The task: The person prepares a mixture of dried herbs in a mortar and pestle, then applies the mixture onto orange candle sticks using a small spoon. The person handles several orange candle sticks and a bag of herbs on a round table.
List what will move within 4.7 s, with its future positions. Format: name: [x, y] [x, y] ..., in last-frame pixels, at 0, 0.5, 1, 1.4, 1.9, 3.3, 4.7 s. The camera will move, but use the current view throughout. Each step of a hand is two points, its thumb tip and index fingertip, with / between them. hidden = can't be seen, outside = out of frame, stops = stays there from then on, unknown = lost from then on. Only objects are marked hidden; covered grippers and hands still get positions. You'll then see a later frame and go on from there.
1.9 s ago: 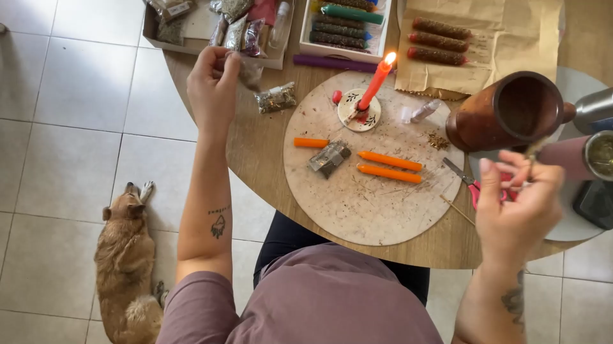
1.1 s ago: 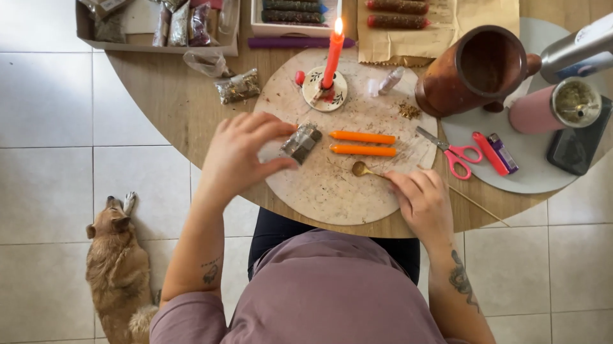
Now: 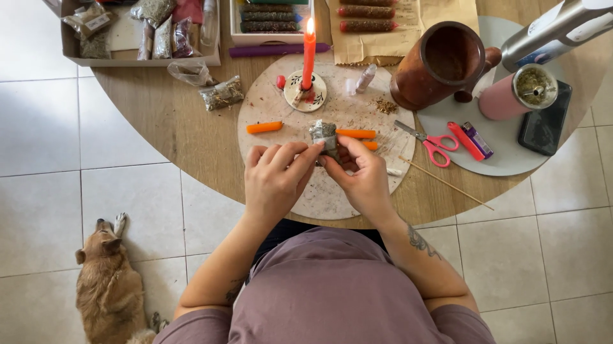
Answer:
small bag of dark green herbs: [324, 138] [325, 136] [329, 139] [330, 141] [333, 139] [358, 145] [512, 72]
left hand: [311, 150]/[317, 148] [312, 146]/[318, 145] [316, 145]/[320, 145] [300, 135]/[304, 132] [324, 144]/[327, 146] [350, 154]/[336, 124] [468, 77]/[496, 51]
right hand: [320, 160]/[327, 140] [327, 155]/[330, 138] [331, 155]/[336, 138] [332, 155]/[335, 140] [333, 156]/[342, 137] [355, 148]/[358, 139] [516, 71]/[537, 62]

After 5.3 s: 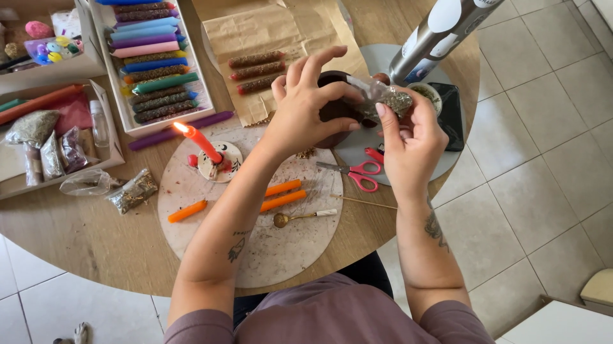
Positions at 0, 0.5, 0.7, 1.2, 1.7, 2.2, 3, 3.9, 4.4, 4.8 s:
small bag of dark green herbs: [388, 99] [392, 101] [391, 101] [390, 101] [388, 102] [385, 102] [387, 104] [396, 125] [400, 134] [383, 141]
brown wooden mortar: [335, 110] [335, 110] [335, 110] [335, 110] [335, 110] [335, 110] [335, 110] [345, 133] [340, 117] [336, 109]
left hand: [362, 127]/[359, 103] [356, 128]/[353, 101] [361, 131]/[360, 102] [352, 128]/[351, 99] [356, 133]/[355, 100] [359, 136]/[360, 104] [356, 138]/[358, 100] [329, 170]/[360, 98] [335, 159]/[347, 81] [352, 167]/[350, 65]
right hand: [383, 105]/[395, 93] [387, 104]/[399, 95] [386, 104]/[396, 95] [388, 103]/[398, 96] [385, 103]/[395, 93] [381, 104]/[392, 94] [384, 102]/[395, 93] [402, 130]/[418, 121] [401, 134]/[413, 131] [387, 149]/[377, 138]

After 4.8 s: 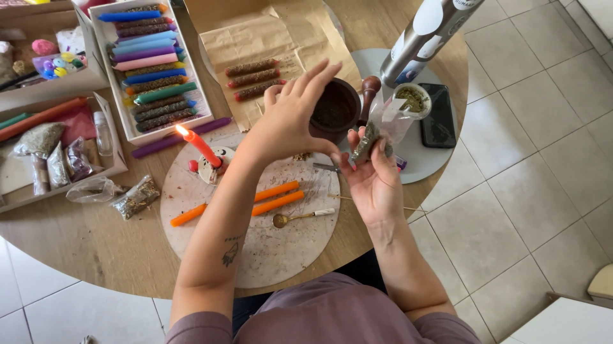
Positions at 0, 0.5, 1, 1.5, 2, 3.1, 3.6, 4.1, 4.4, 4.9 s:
small bag of dark green herbs: [374, 137] [339, 194] [299, 212] [264, 195] [254, 194] [249, 198] [245, 208] [243, 224] [226, 230] [142, 201]
left hand: [345, 163]/[338, 66] [323, 185]/[323, 183] [281, 212]/[282, 205] [247, 187]/[254, 186] [245, 181]/[238, 179] [249, 189]/[248, 182] [241, 198]/[253, 190] [245, 228]/[235, 217] [212, 240]/[206, 229] [146, 212]/[121, 201]
right hand: [377, 144]/[367, 134] [323, 192]/[327, 182] [307, 210]/[311, 203] [284, 179]/[286, 174] [265, 190]/[269, 172] [265, 192]/[252, 198] [262, 221]/[243, 211] [250, 230]/[253, 213] [226, 244]/[224, 224] [224, 229]/[223, 209]

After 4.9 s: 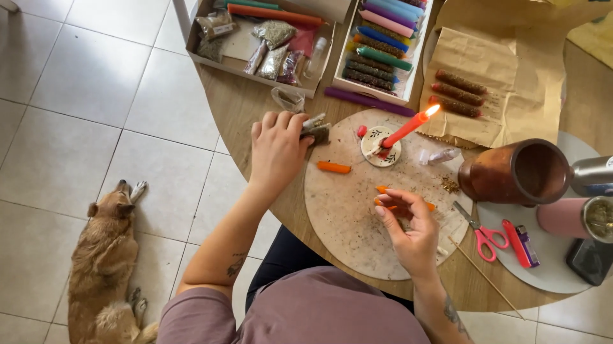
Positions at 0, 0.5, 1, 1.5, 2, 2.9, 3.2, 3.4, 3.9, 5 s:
small bag of dark green herbs: [315, 134] [316, 146] [243, 28] hidden hidden hidden hidden hidden hidden hidden
small bag of coarse mixed dried herbs: [312, 121] [315, 133] [240, 25] hidden hidden hidden hidden hidden hidden hidden
clear bag of pale grey-green herbs: hidden hidden hidden hidden [403, 200] [436, 249] [430, 245] [427, 241] [433, 243] [433, 232]
left hand: [309, 143]/[304, 123] [305, 155]/[312, 139] [259, 35]/[244, 21] [260, 44]/[263, 63] [387, 203]/[390, 197] [446, 244]/[434, 230] [436, 224]/[423, 230] [426, 217]/[421, 225] [431, 232]/[424, 230] [436, 230]/[431, 238]
right hand: [376, 207]/[387, 191] [381, 209]/[386, 194] [388, 210]/[394, 195] [387, 213]/[393, 198] [433, 218]/[409, 189] [449, 232]/[440, 224] [433, 227]/[429, 221] [433, 222]/[430, 221] [435, 220]/[432, 223] [445, 214]/[433, 220]

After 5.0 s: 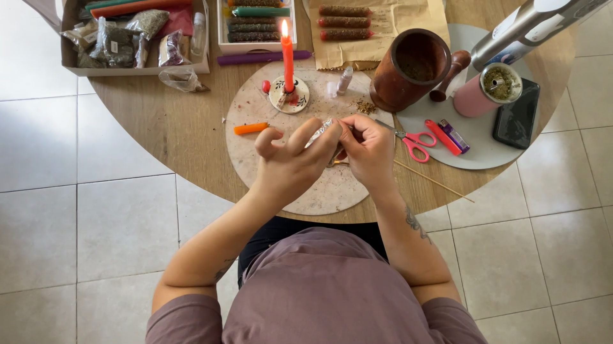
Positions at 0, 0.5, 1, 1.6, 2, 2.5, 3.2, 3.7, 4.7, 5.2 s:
clear bag of pale grey-green herbs: [330, 140] [329, 147] [352, 125] [456, 98] [499, 62] [487, 54] stops
left hand: [325, 133]/[326, 144] [325, 141]/[325, 139] [337, 113]/[326, 83] [427, 76]/[450, 47] [471, 23]/outside [461, 39]/[464, 18] [451, 59]/[458, 27] [434, 78]/[451, 45] [436, 79]/[461, 50] [434, 78]/[452, 52]
right hand: [336, 120]/[332, 132] [333, 125]/[331, 130] [376, 119]/[368, 112] [439, 109]/[458, 97] [482, 79]/[503, 73] [476, 69]/[498, 60] [485, 52]/[506, 42] [485, 48]/[501, 36] [487, 50]/[504, 36] [491, 49]/[504, 39]

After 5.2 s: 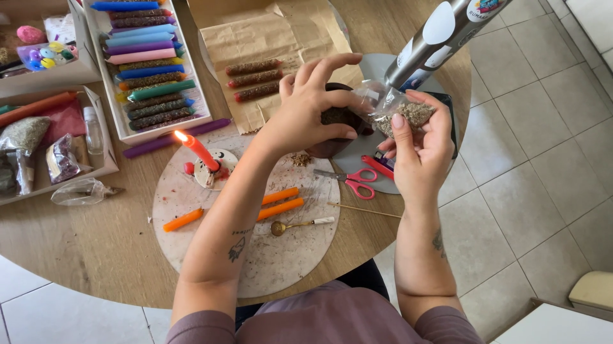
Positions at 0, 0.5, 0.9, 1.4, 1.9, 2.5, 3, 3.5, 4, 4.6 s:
small gold spoon with white handle: [302, 225] [302, 225] [302, 225] [302, 225] [302, 225] [302, 225] [302, 225] [302, 225] [334, 205] [408, 158]
clear bag of pale grey-green herbs: [398, 113] [411, 119] [421, 130] [423, 133] [416, 140] [403, 141] [316, 165] [292, 161] [283, 155] [290, 162]
brown wooden mortar: [336, 121] [341, 128] [343, 137] [342, 134] [342, 133] [337, 120] stops
left hand: [357, 140]/[367, 114] [328, 166]/[353, 79] [328, 175]/[362, 95] [324, 176]/[350, 101] [325, 178]/[350, 100] [397, 176]/[374, 100] [348, 192]/[322, 145] [308, 172]/[292, 139] [295, 168]/[281, 137] [319, 180]/[289, 143]
right hand: [400, 113]/[409, 100] [415, 125]/[423, 116] [426, 134]/[434, 128] [432, 137]/[446, 127] [411, 145]/[442, 150] [383, 165]/[422, 153] [311, 216]/[343, 147] [358, 193]/[359, 183] [346, 212]/[351, 202] [410, 186]/[383, 197]

